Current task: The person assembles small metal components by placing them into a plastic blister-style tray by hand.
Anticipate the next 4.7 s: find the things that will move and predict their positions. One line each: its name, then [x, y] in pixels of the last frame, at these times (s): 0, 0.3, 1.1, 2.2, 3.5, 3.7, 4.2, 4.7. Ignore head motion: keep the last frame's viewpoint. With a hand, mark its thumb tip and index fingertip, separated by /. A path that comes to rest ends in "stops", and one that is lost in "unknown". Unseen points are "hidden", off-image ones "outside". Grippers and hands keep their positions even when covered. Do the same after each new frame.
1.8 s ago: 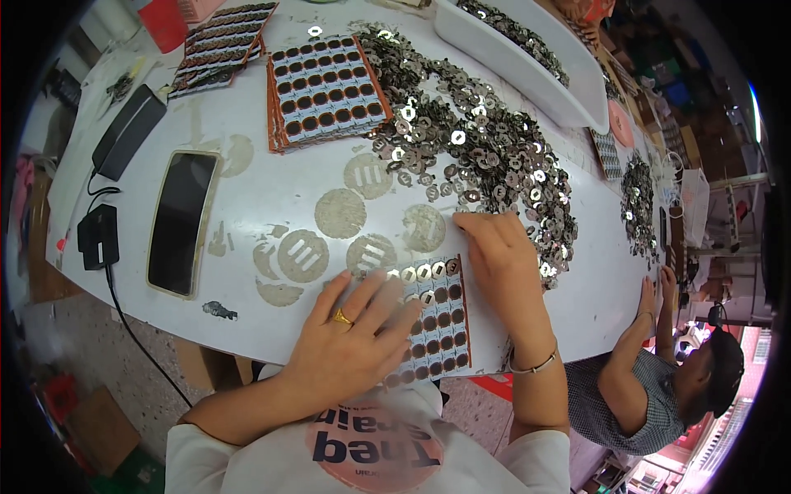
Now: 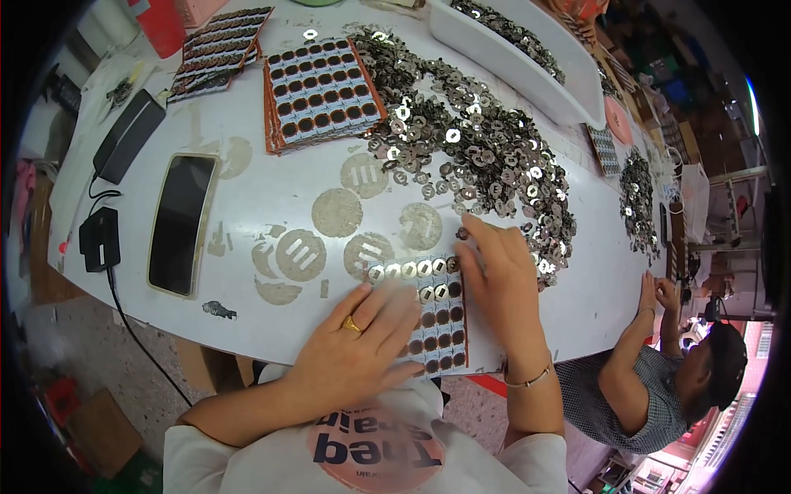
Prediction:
small silver metal disc: [462, 233] [450, 263] [449, 286] [458, 276] stops
small silver metal disc: hidden hidden hidden hidden [412, 257] [403, 311] [404, 313] hidden
left hand: [411, 369]/[411, 312] [411, 366]/[409, 309] [410, 364]/[409, 308] [395, 353]/[376, 280] [393, 355]/[387, 314] [394, 360]/[384, 318] [395, 386]/[385, 318] [395, 387]/[404, 322]
right hand: [470, 252]/[469, 228] [472, 266]/[466, 253] [451, 298]/[461, 285] [407, 321]/[405, 314] [426, 257]/[419, 240] [413, 319]/[406, 308] [410, 322]/[417, 310] [469, 215]/[461, 193]

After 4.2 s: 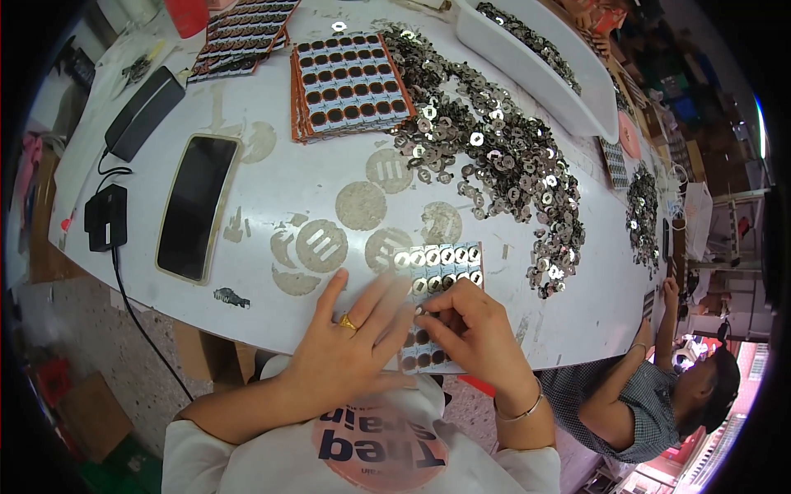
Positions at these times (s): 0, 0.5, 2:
small silver metal disc: hidden [479, 194] [436, 309]
left hand: [403, 382]/[399, 314] [403, 383]/[418, 319] [415, 379]/[410, 322]
right hand: [424, 319]/[431, 308] [486, 218]/[480, 196] [437, 320]/[447, 309]

